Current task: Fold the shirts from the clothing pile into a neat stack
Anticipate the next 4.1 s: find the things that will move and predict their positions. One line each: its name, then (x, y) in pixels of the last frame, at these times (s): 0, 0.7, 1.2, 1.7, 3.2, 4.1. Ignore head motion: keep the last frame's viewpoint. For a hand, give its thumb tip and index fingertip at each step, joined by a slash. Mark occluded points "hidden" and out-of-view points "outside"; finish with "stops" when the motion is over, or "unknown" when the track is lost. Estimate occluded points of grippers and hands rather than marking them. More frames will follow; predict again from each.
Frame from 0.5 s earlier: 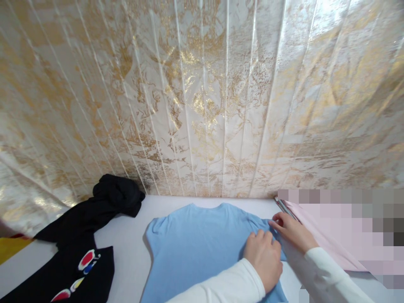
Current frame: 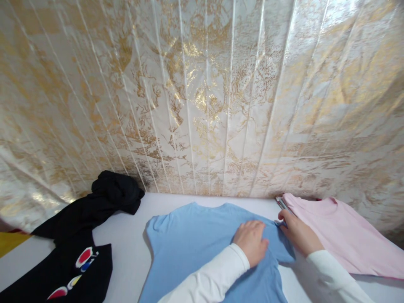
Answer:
light blue T-shirt: (211, 258) (222, 264) (219, 262) (219, 258) (220, 260) (218, 262)
left hand: (268, 242)/(267, 231) (210, 227)/(208, 210) (154, 221)/(151, 225) (157, 215)/(157, 213) (148, 226)/(146, 223) (174, 242)/(161, 222)
right hand: (283, 225)/(277, 220) (244, 235)/(249, 217) (211, 219)/(206, 210) (181, 211)/(179, 211) (181, 216)/(173, 215) (182, 225)/(186, 208)

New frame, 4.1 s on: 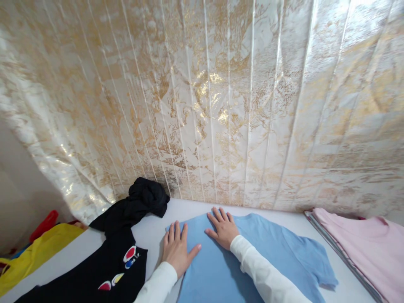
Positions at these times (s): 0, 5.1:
light blue T-shirt: (243, 274) outside
left hand: (198, 247)/(186, 227) outside

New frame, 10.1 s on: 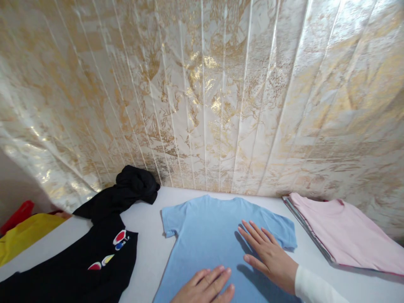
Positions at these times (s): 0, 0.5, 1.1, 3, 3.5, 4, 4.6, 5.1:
left hand: outside/(234, 290) (218, 289)/(227, 264) (217, 218)/(212, 201) unknown
right hand: (246, 261)/(239, 234) (247, 261)/(240, 230) (233, 219)/(236, 203) unknown

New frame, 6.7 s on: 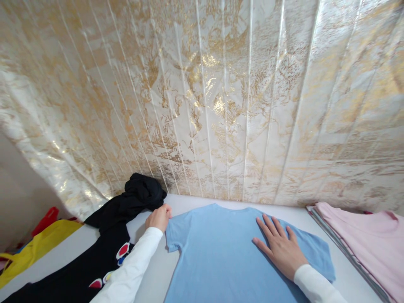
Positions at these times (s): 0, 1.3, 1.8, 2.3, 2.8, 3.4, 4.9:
light blue T-shirt: (235, 269) (235, 268) (235, 271) (236, 273) (235, 276) (236, 260) (236, 260)
left hand: (168, 212)/(170, 215) (157, 211)/(158, 204) (164, 249)/(164, 248) (173, 248)/(173, 233) (168, 250)/(177, 244) (215, 224)/(216, 211) (218, 271)/(214, 238)
right hand: (254, 239)/(257, 219) (254, 239)/(257, 220) (254, 239)/(257, 220) (255, 240)/(257, 220) (255, 240)/(258, 220) (260, 240)/(262, 219) (269, 283)/(266, 247)

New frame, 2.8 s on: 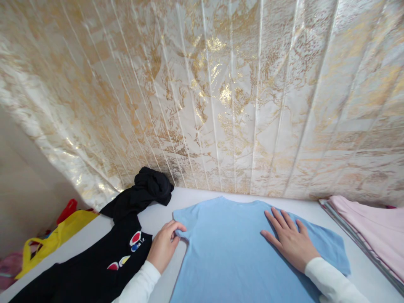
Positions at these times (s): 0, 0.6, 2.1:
light blue T-shirt: (243, 265) (244, 250) (244, 250)
left hand: (177, 238)/(185, 233) (222, 216)/(223, 203) (226, 260)/(221, 229)
right hand: (263, 232)/(266, 212) (268, 232)/(271, 212) (277, 273)/(275, 239)

